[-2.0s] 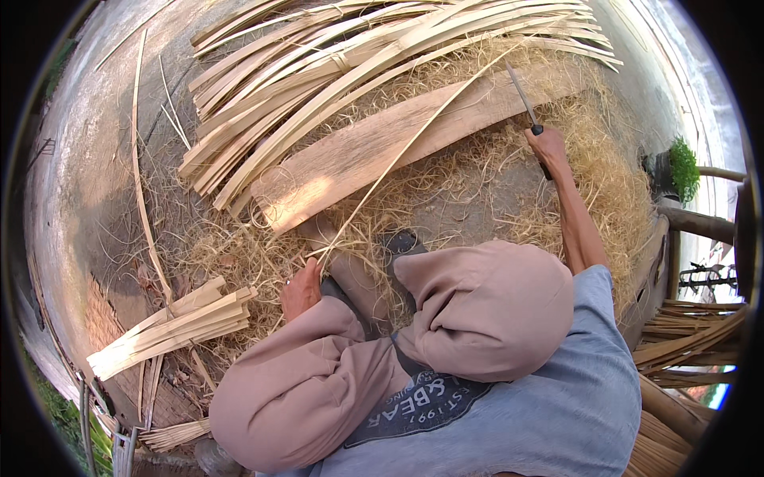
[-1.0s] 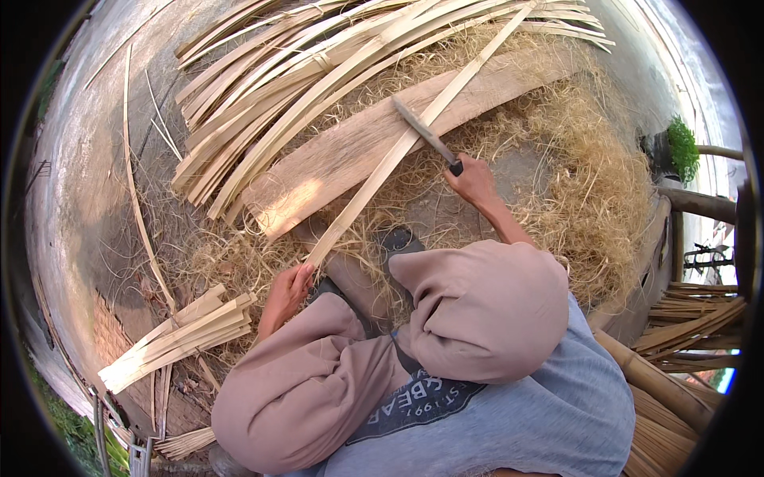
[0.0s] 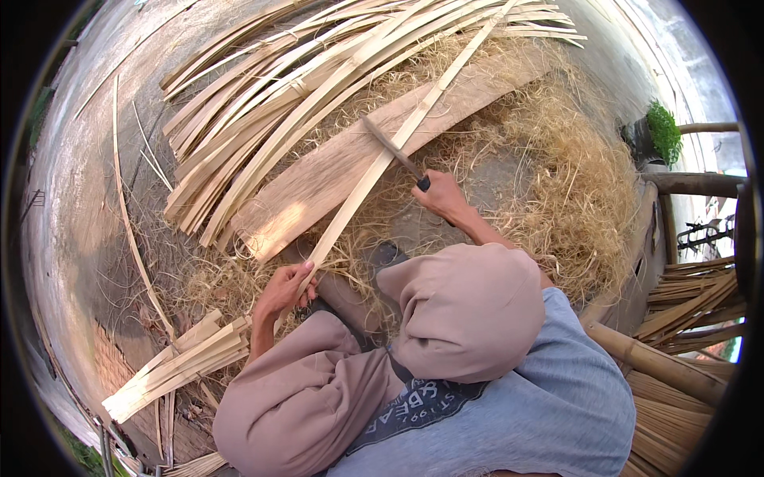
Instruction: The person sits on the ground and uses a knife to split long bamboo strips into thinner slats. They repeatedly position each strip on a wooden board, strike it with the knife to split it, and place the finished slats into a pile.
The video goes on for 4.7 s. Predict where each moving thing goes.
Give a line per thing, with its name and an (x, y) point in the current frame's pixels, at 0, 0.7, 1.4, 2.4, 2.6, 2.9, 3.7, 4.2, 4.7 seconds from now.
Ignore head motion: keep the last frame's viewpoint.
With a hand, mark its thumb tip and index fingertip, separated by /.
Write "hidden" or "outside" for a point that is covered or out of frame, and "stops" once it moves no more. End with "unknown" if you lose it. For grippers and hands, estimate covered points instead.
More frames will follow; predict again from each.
knife with black handle: (400, 156) (396, 178) (423, 135) (429, 116) (439, 123) (456, 124) (418, 142) (353, 208) (358, 223)
long thin bamboo strip: (362, 191) (355, 201) (334, 232) (337, 215) (331, 226) (341, 219) (331, 222) (339, 211) (333, 210)
left hand: (312, 264)/(313, 286) (294, 281)/(293, 309) (253, 346)/(254, 365) (297, 275)/(289, 269) (267, 321)/(260, 310) (281, 306)/(269, 285) (276, 311)/(272, 292) (309, 269)/(298, 280) (316, 246)/(305, 261)
right hand: (415, 189)/(427, 188) (426, 193)/(438, 189) (445, 160)/(460, 159) (444, 147)/(455, 145) (456, 152)/(468, 152) (455, 140)/(468, 143) (444, 167)/(456, 164) (384, 235)/(395, 222) (398, 232)/(407, 218)

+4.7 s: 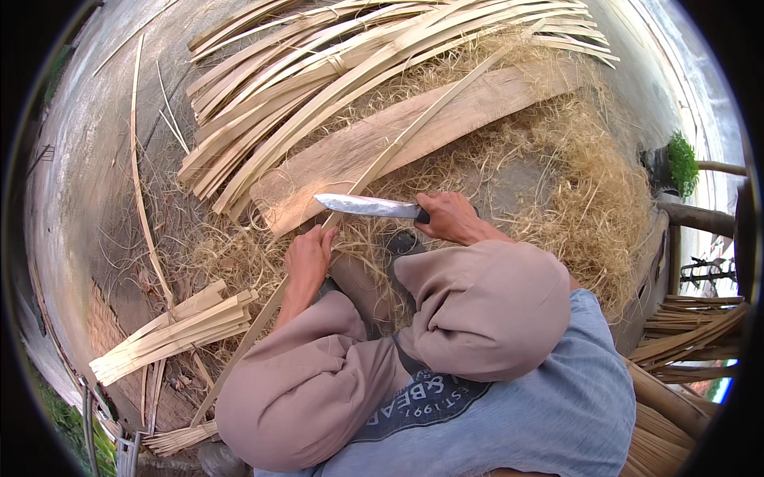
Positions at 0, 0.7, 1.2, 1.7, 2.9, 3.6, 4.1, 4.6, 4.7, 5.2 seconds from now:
knife with black handle: (378, 207) (504, 113) (472, 127) (450, 131) (515, 148) (478, 126) (404, 164) (478, 129) (431, 142) (446, 136)
long thin bamboo strip: (356, 191) (351, 205) (357, 198) (335, 213) (343, 187) (339, 209) (359, 195) (357, 200) (354, 201) (338, 206)
left hand: (334, 225)/(320, 239) (263, 325)/(258, 321) (291, 270)/(287, 291) (251, 306)/(248, 326) (297, 259)/(288, 236) (303, 271)/(287, 251) (340, 229)/(325, 215) (316, 257)/(306, 244) (312, 258)/(301, 243) (253, 308)/(247, 291)
right hand: (417, 221)/(428, 209) (502, 128)/(515, 135) (474, 163)/(487, 164) (469, 158)/(483, 160) (501, 151)/(501, 170) (474, 122)/(479, 151) (422, 180)/(442, 192) (465, 147)/(478, 167) (448, 153)/(467, 170) (457, 154)/(474, 172)

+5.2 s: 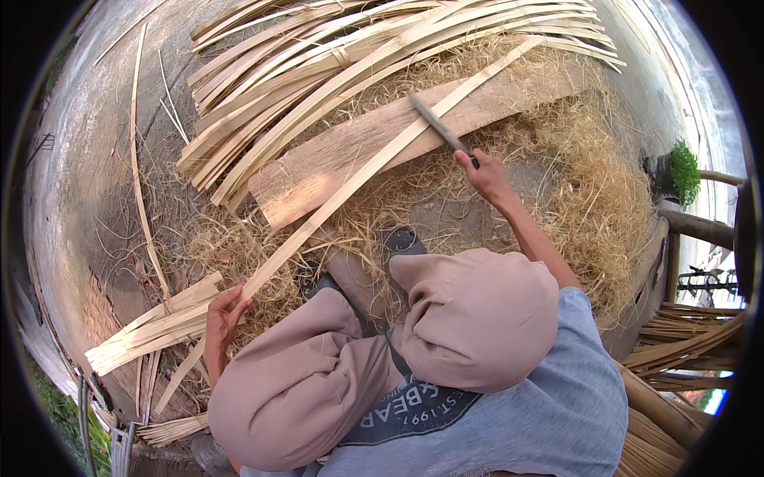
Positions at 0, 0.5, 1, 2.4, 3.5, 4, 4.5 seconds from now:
knife with black handle: (448, 134) (489, 117) (489, 118) (451, 133) (436, 135) (454, 120) (485, 115)
long thin bamboo strip: (335, 202) (314, 229) (320, 225) (352, 192) (327, 207) (316, 219) (324, 221)
left hand: (248, 302)/(242, 285) (294, 235)/(295, 234) (284, 233)/(284, 236) (326, 213)/(320, 238) (279, 256)/(274, 280) (263, 275)/(260, 298) (270, 277)/(267, 298)
right hand: (458, 153)/(474, 171) (484, 112)/(494, 142) (485, 113)/(494, 143) (450, 137)/(463, 161) (455, 153)/(470, 169) (472, 137)/(486, 154) (488, 120)/(497, 145)

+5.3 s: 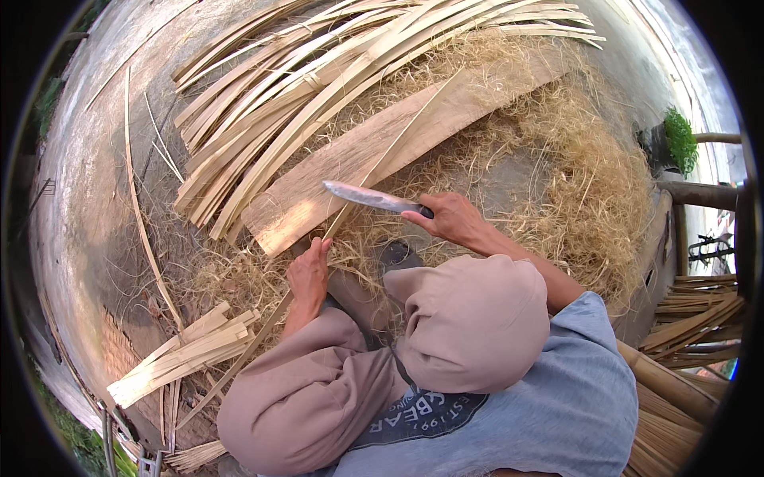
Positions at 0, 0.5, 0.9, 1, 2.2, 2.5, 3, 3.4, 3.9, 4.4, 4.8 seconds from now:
knife with black handle: (384, 200) (502, 116) (417, 152) (441, 126) (379, 183) (385, 169) (378, 201) (513, 109) (423, 166) (455, 132) (485, 120)
left hand: (326, 241)/(318, 250) (327, 241)/(323, 221) (324, 243)/(325, 226) (324, 243)/(325, 226) (322, 252)/(317, 258) (320, 256)/(315, 262) (320, 256)/(314, 260) (314, 251)/(309, 254) (322, 257)/(313, 232) (320, 250)/(309, 225) (315, 251)/(305, 226)
right hand: (406, 216)/(429, 212) (502, 110)/(490, 135) (429, 179)/(448, 187) (453, 145)/(471, 160) (395, 205)/(419, 209) (407, 183)/(433, 192) (402, 218)/(427, 216) (507, 105)/(516, 132) (433, 189)/(448, 204) (459, 150)/(474, 169) (478, 129)/(488, 154)

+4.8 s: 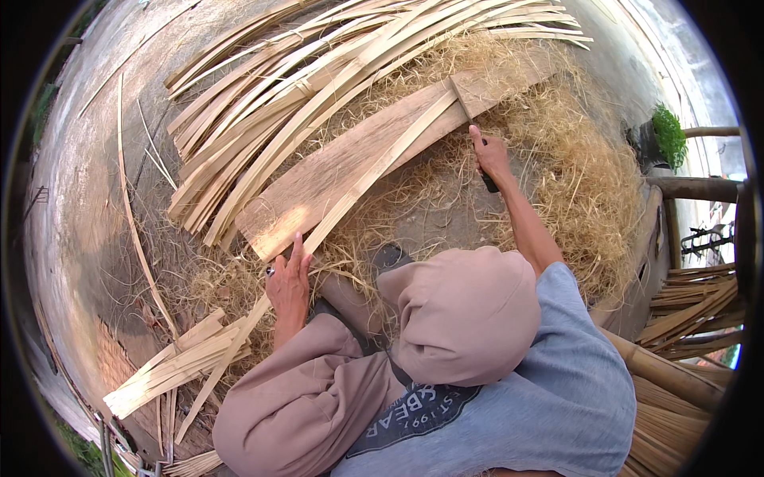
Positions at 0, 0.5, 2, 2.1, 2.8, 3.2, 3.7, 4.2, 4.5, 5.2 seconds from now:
knife with black handle: (470, 123) (413, 145) (337, 229) (350, 203) (487, 123) (344, 233) (376, 182) (452, 108) (450, 124) (450, 124)
long thin bamboo strip: (309, 246) (293, 245) (304, 241) (302, 244) (310, 248) (314, 249) (309, 252) (269, 272) (254, 280) (201, 346)
left hand: (307, 259)/(296, 234) (322, 234)/(310, 207) (286, 273)/(283, 263) (288, 274)/(285, 263) (295, 277)/(288, 297) (311, 261)/(303, 268) (296, 283)/(288, 290) (228, 357)/(230, 372) (220, 353)/(218, 365) (261, 325)/(272, 313)
right hand: (463, 132)/(474, 157) (431, 163)/(450, 177) (375, 219)/(399, 219) (384, 206)/(408, 211) (472, 128)/(479, 154) (376, 237)/(399, 231) (407, 184)/(436, 191) (446, 112)/(468, 108) (330, 182)/(330, 158) (283, 285)/(295, 265)

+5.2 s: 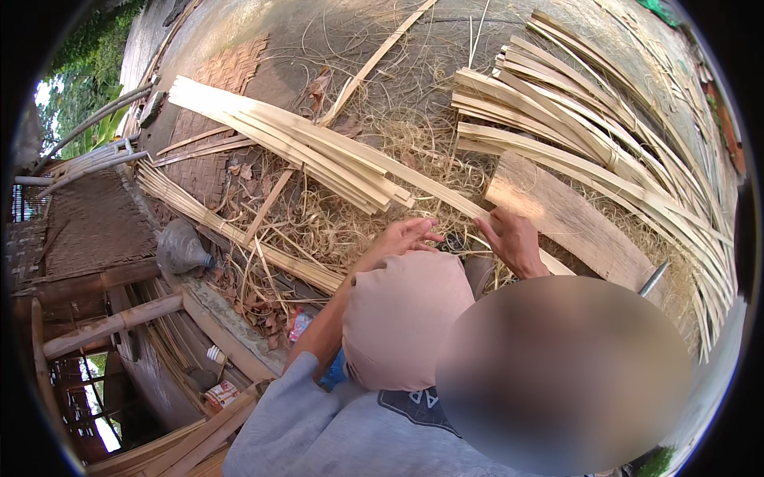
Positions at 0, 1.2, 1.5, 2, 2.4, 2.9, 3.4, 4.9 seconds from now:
knife with black handle: (651, 284) (651, 284) (651, 284) (651, 284) (651, 284) (644, 291) (632, 301) (631, 283)
long thin bamboo strip: (388, 165) (364, 169) (348, 160) (310, 156) (289, 137) (299, 129) stops
long thin bamboo strip: hidden hidden hidden hidden hidden (615, 178) (621, 197) (562, 245)
left hand: (424, 216)/(431, 219) (383, 176)/(396, 188) (430, 216)/(438, 230) (392, 189)/(398, 193) (340, 163)/(349, 170) (460, 96)/(454, 105) (486, 135)/(486, 128) (465, 225)/(448, 235)
right hand: (476, 223)/(493, 224) (500, 207)/(486, 247) (488, 219)/(486, 237) (482, 233)/(474, 240) (513, 228)/(500, 237) (621, 288)/(636, 293) (609, 315)/(624, 317) (609, 301)/(615, 308)

